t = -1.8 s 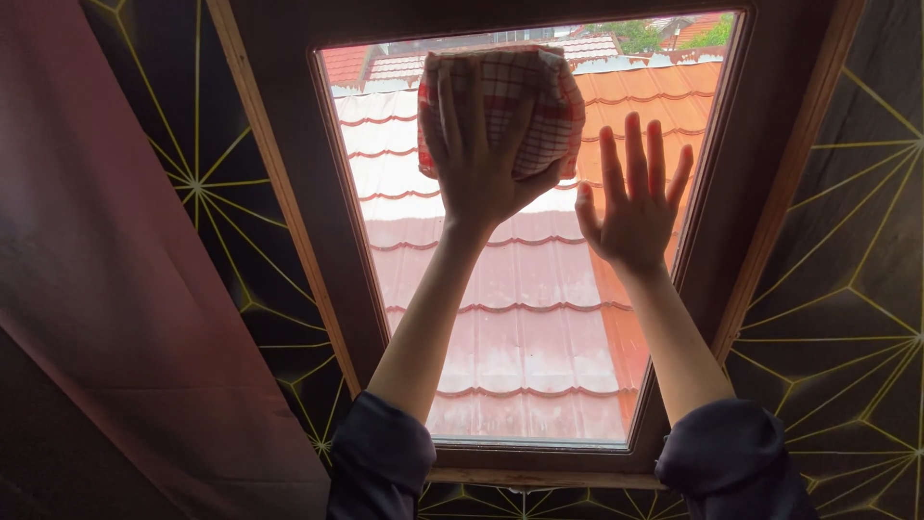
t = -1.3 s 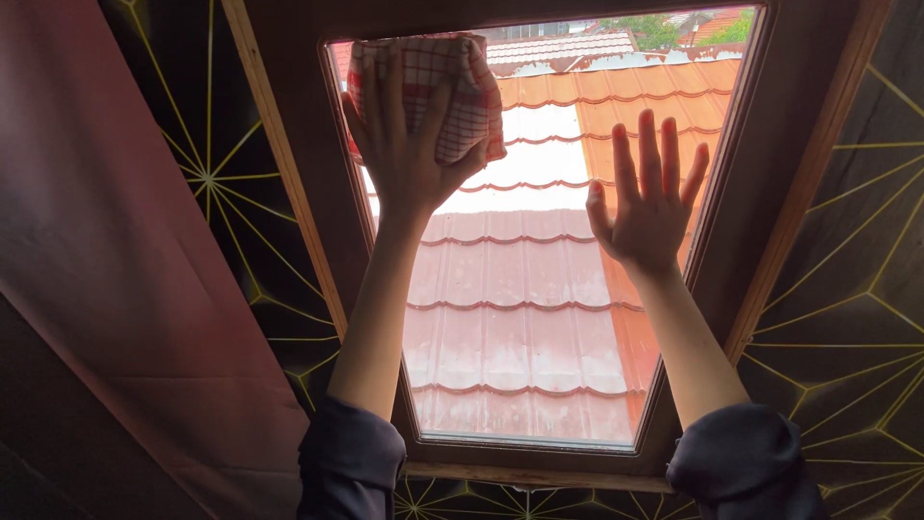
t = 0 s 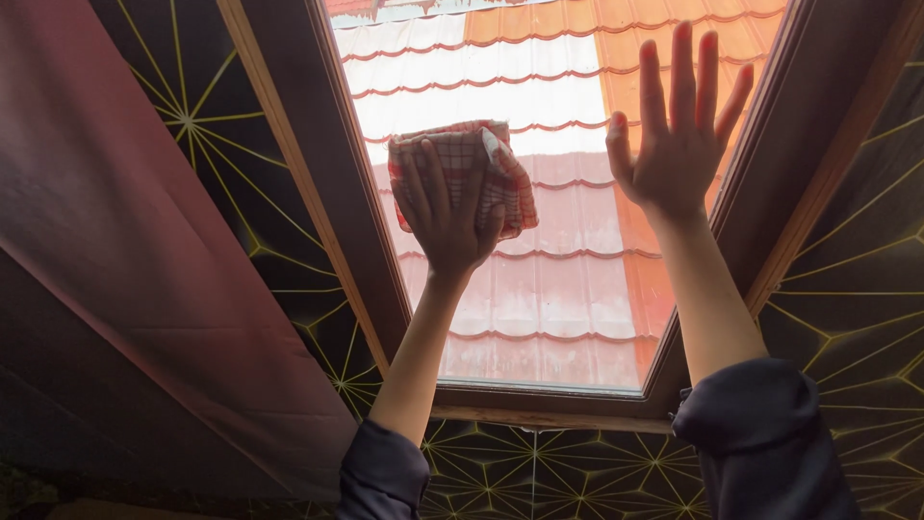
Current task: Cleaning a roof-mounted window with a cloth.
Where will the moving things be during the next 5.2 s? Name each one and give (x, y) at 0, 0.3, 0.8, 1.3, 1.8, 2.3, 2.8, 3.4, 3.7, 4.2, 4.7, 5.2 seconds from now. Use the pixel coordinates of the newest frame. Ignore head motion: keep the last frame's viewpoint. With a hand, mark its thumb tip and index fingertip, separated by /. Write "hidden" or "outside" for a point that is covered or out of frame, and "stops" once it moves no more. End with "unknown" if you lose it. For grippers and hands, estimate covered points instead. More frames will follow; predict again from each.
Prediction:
red and white checked cloth: (462, 181) (463, 183) (433, 55) (507, 70) (461, 22) (533, 34) (446, 28) (469, 93) (486, 157) (469, 180) (452, 36) (566, 3)
left hand: (498, 205)/(476, 155) (502, 201)/(481, 157) (477, 70)/(450, 11) (558, 104)/(536, 36) (520, 34)/outside (574, 96)/(577, 8) (503, 48)/outside (521, 131)/(500, 69) (531, 183)/(512, 133) (514, 194)/(488, 146) (511, 62)/outside (634, 22)/outside
right hand: (620, 115)/(651, 44) (621, 107)/(652, 33) (624, 105)/(651, 32) (623, 103)/(651, 25) (618, 101)/(647, 22) (619, 97)/(647, 22) (622, 97)/(651, 23) (625, 100)/(652, 25) (626, 100)/(653, 25) (628, 101)/(655, 25) (628, 102)/(657, 26) (623, 96)/(656, 27)

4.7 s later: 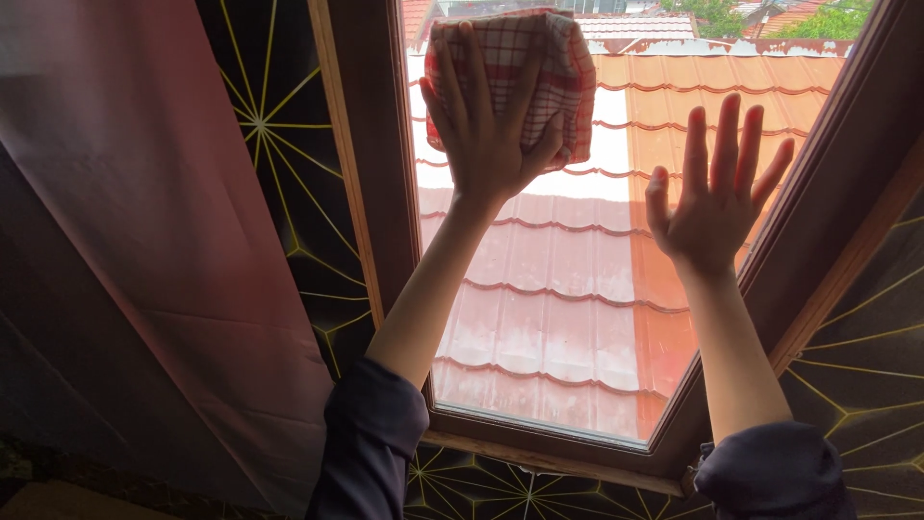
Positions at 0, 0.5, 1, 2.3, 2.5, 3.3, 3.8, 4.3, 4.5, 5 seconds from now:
red and white checked cloth: (511, 90) (623, 78) (523, 84) (502, 159) (565, 193) (505, 242) (543, 259) (497, 157) (557, 146) (520, 85)
left hand: (561, 120)/(535, 57) (681, 104)/(658, 34) (570, 112)/(549, 47) (549, 183)/(520, 132) (612, 225)/(592, 169) (545, 262)/(521, 218) (583, 294)/(575, 242) (542, 184)/(519, 125) (600, 170)/(591, 117) (568, 106)/(547, 45)

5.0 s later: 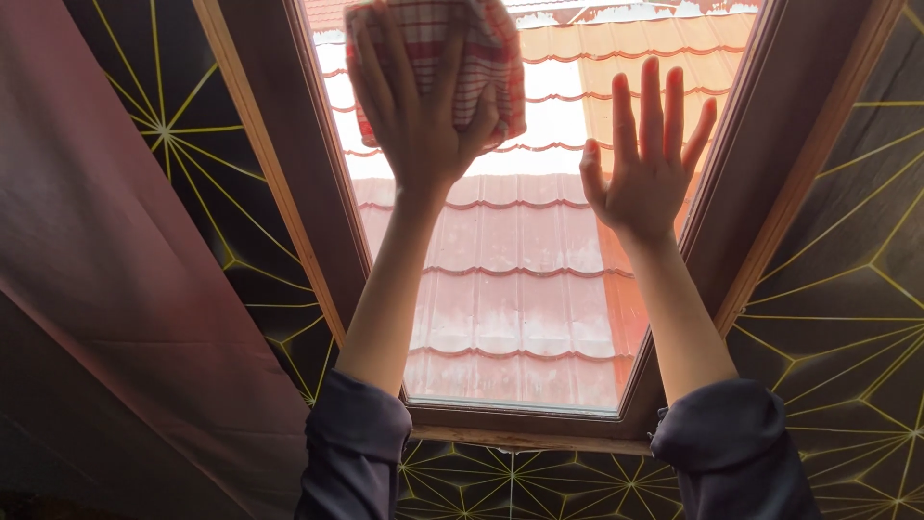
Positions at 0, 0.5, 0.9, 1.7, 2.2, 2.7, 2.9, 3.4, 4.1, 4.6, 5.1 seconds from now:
red and white checked cloth: (436, 69) (489, 63) (432, 66) (492, 74) (478, 75) (499, 84) (426, 74) (505, 122) (549, 126) (579, 87) (649, 81)
left hand: (490, 86)/(456, 23) (547, 90)/(519, 23) (484, 88)/(458, 25) (547, 105)/(522, 34) (536, 98)/(502, 32) (547, 127)/(536, 59) (478, 88)/(447, 28) (556, 158)/(544, 100) (527, 158)/(511, 78) (441, 140)/(428, 86) (442, 142)/(428, 88)
right hand: (593, 138)/(621, 77) (593, 138)/(622, 76) (598, 138)/(624, 77) (600, 143)/(631, 81) (601, 144)/(630, 84) (600, 149)/(630, 88) (600, 148)/(628, 87) (609, 145)/(636, 86) (528, 151)/(544, 97) (497, 124)/(528, 44) (561, 110)/(611, 32)

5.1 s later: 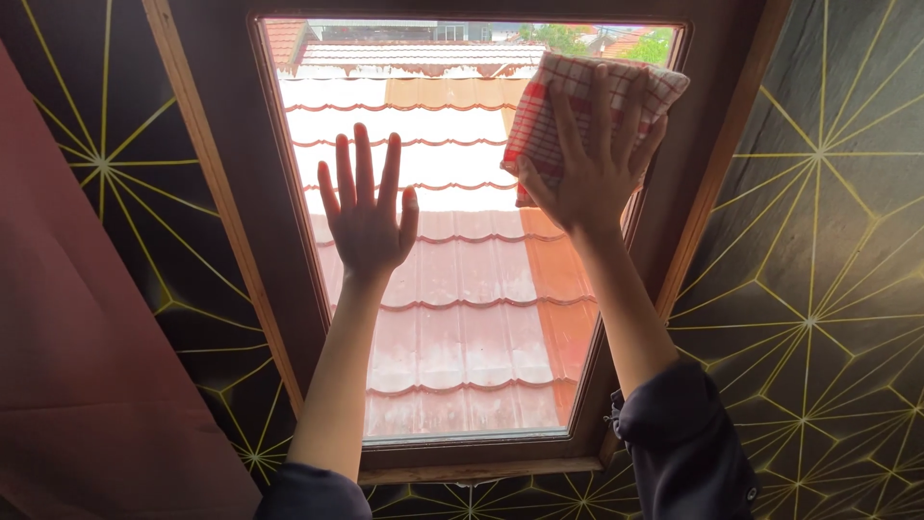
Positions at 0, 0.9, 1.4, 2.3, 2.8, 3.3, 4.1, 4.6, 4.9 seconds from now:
red and white checked cloth: (592, 130) (495, 112) (583, 129) (566, 134) (505, 145) (577, 127) (585, 126) (577, 134) (576, 130)
right hand: (518, 155)/(557, 89) (440, 130)/(441, 79) (518, 145)/(549, 91) (501, 154)/(533, 91) (434, 187)/(452, 116) (500, 142)/(554, 74) (508, 139)/(557, 75) (494, 153)/(542, 88) (503, 136)/(550, 77)

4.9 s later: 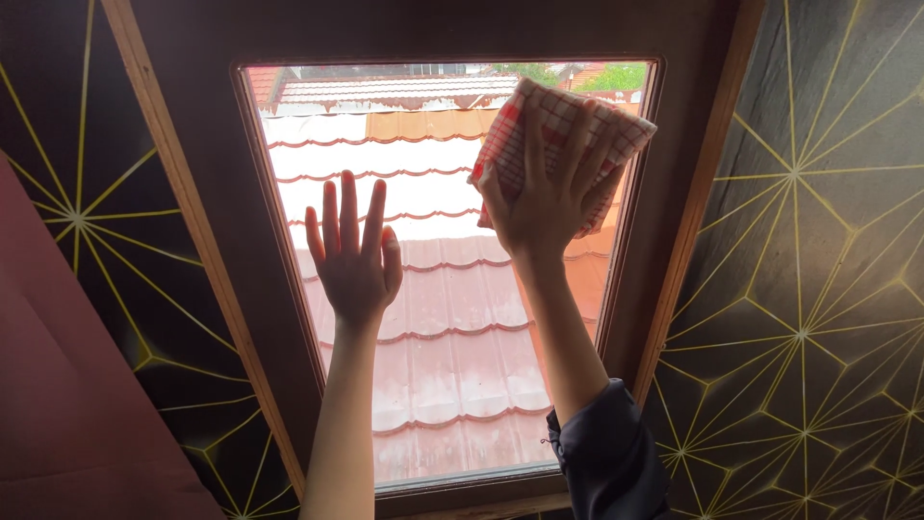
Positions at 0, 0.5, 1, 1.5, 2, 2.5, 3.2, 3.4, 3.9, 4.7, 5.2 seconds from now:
red and white checked cloth: (559, 157) (561, 241) (540, 308) (544, 376) (567, 192) (547, 292) (531, 318) (548, 233) (533, 338) (554, 183) (530, 361)
left hand: (387, 229)/(379, 181) (381, 231)/(375, 182) (377, 230)/(371, 183) (373, 227)/(368, 180) (373, 225)/(362, 180) (390, 293)/(376, 251) (388, 329)/(372, 293) stops
right hand: (488, 166)/(530, 109) (500, 259)/(524, 210) (482, 329)/(503, 286) (490, 394)/(510, 353) (493, 216)/(523, 158) (484, 317)/(505, 270) (481, 335)/(496, 295) (485, 251)/(506, 204) (483, 361)/(496, 318) (494, 193)/(510, 144) (486, 377)/(501, 338)

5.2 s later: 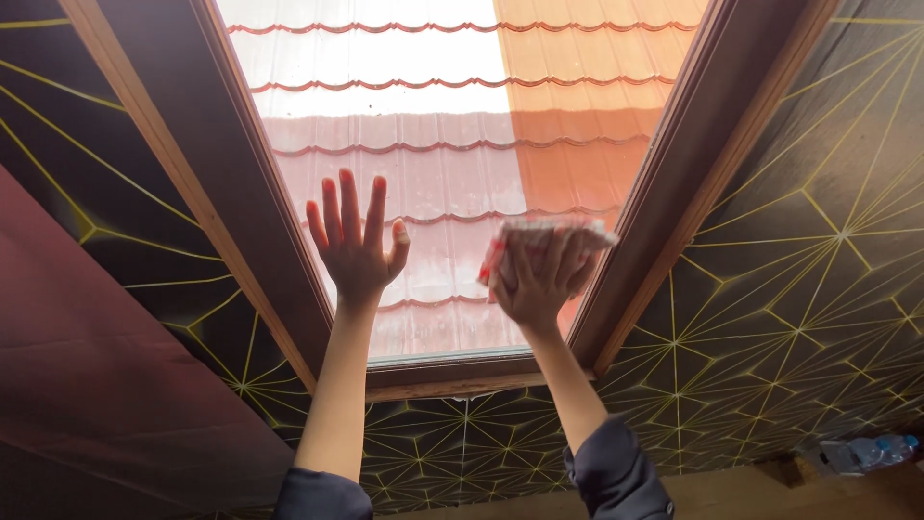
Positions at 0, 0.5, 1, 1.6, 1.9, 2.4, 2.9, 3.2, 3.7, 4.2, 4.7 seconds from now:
red and white checked cloth: (543, 259) (539, 257) (603, 34) (519, 316) (568, 158) (526, 185) (511, 282) (586, 89) (557, 208) (530, 314) (586, 119)
right hand: (496, 272)/(515, 233) (487, 273)/(502, 237) (521, 47)/outside (484, 334)/(478, 314) (497, 188)/(521, 130) (463, 226)/(469, 177) (488, 319)/(461, 306) (523, 156)/(513, 93) (501, 230)/(521, 182) (490, 327)/(498, 299) (517, 133)/(546, 74)

